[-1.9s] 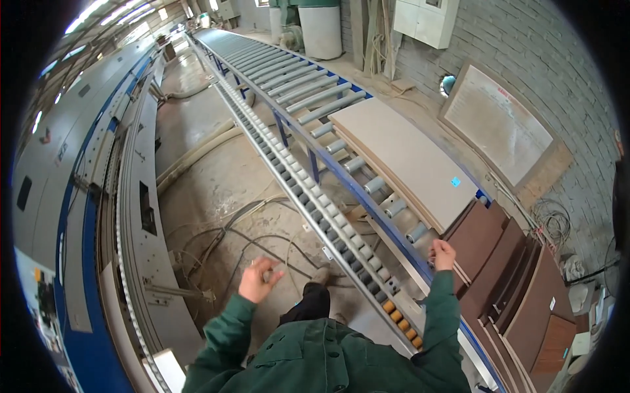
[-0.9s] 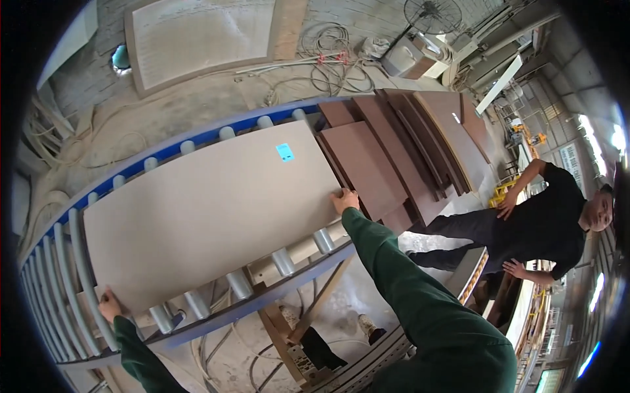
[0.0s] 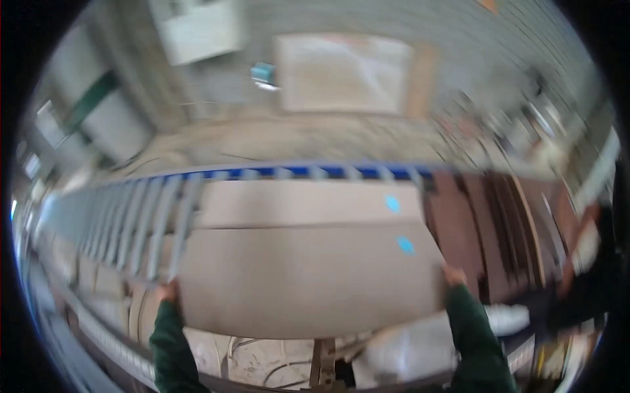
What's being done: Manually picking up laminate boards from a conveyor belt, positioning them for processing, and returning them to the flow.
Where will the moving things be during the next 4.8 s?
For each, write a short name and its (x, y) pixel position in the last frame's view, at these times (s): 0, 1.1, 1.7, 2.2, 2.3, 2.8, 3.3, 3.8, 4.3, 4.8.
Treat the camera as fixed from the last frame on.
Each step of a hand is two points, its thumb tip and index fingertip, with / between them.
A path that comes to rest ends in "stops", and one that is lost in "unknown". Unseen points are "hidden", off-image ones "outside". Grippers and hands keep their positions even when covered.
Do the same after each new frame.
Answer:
right hand: (464, 280)/(468, 278) outside unknown

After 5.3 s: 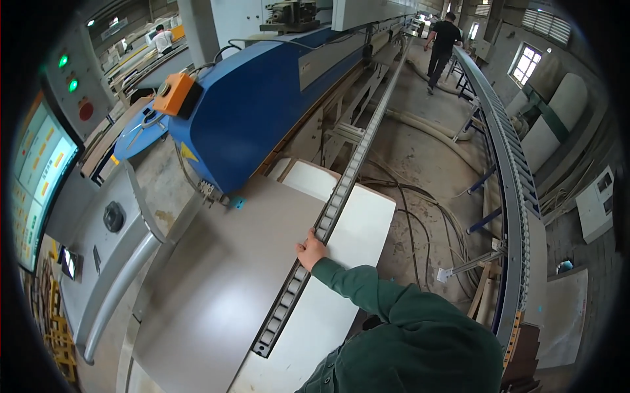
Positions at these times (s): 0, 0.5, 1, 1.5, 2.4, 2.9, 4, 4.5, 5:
beige laminate board with blue sticker: (224, 280) (230, 273) (229, 273) (241, 255) (278, 199) (359, 104) stops
beige laminate board with blue sticker: (537, 270) (537, 270) (537, 270) (537, 270) (537, 270) (537, 270) (534, 267) (524, 264) (536, 226)
left hand: outside outside outside (237, 386)/(207, 390) (317, 245)/(292, 232) (501, 206)/(499, 196) (523, 218)/(522, 210) (515, 207)/(510, 201) (534, 173)/(526, 171)
right hand: (298, 245)/(313, 228) (297, 240)/(311, 223) (308, 230)/(323, 212) (320, 199)/(333, 186) (482, 265)/(485, 261) (538, 302)/(536, 302) (520, 322)/(517, 333) (510, 328)/(502, 336) (520, 346)/(515, 349)

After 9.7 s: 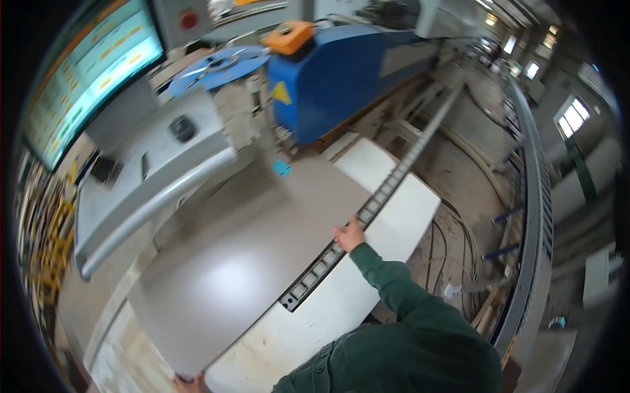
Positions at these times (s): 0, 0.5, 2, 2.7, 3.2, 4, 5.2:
beige laminate board with blue sticker: (246, 255) (247, 241) (287, 216) (304, 202) (328, 170) hidden hidden
left hand: (197, 378)/(173, 376) (191, 369)/(174, 367) (218, 348)/(202, 350) (254, 327)/(223, 330) (287, 261)/(250, 262) (544, 217)/(546, 212) (532, 247)/(529, 242)
right hand: (334, 231)/(354, 214) (334, 224)/(354, 211) (355, 191)/(374, 186) (377, 169)/(381, 161) (466, 273)/(466, 271) (529, 345)/(527, 346) (501, 355)/(495, 365)

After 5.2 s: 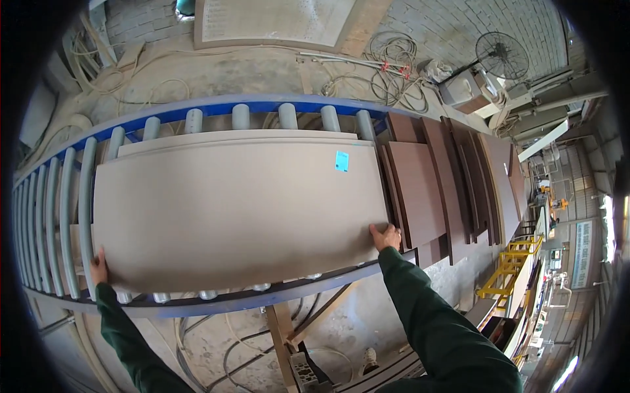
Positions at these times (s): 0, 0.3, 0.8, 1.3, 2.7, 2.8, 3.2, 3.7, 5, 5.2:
beige laminate board with blue sticker: (241, 216) (255, 236) (243, 349) hidden outside outside outside outside stops
left hand: (100, 249)/(98, 256) (99, 277)/(100, 274) unknown
right hand: (375, 226)/(391, 225) (382, 225)/(388, 233) (435, 226)/(437, 219) (525, 323)/(515, 323) outside outside outside outside outside outside

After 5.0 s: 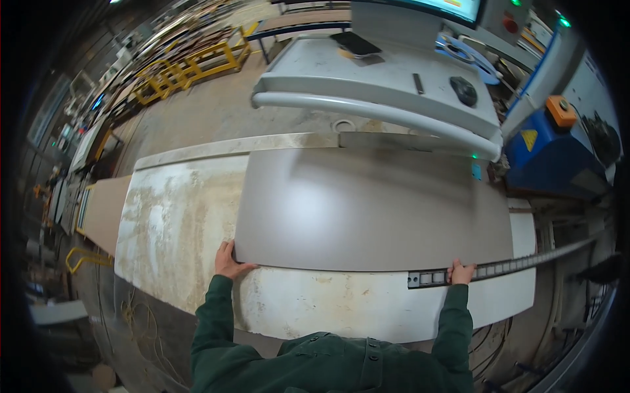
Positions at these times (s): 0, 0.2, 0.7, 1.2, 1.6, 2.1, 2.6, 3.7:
beige laminate board with blue sticker: (379, 209) (384, 216) (393, 214) (391, 213) (401, 215) (413, 216) (422, 217) (461, 221)
left hand: (254, 268)/(236, 243) (248, 269)/(230, 245) (249, 268)/(230, 243) (259, 272)/(237, 248) (265, 267)/(244, 244) (266, 269)/(249, 245) (279, 271)/(259, 247) (357, 274)/(332, 251)
right hand: (456, 258)/(465, 258) (450, 258)/(461, 257) (453, 257)/(470, 260) (459, 258)/(469, 259) (465, 256)/(475, 255) (469, 255)/(486, 261) (476, 253)/(490, 259) (511, 246)/(517, 249)

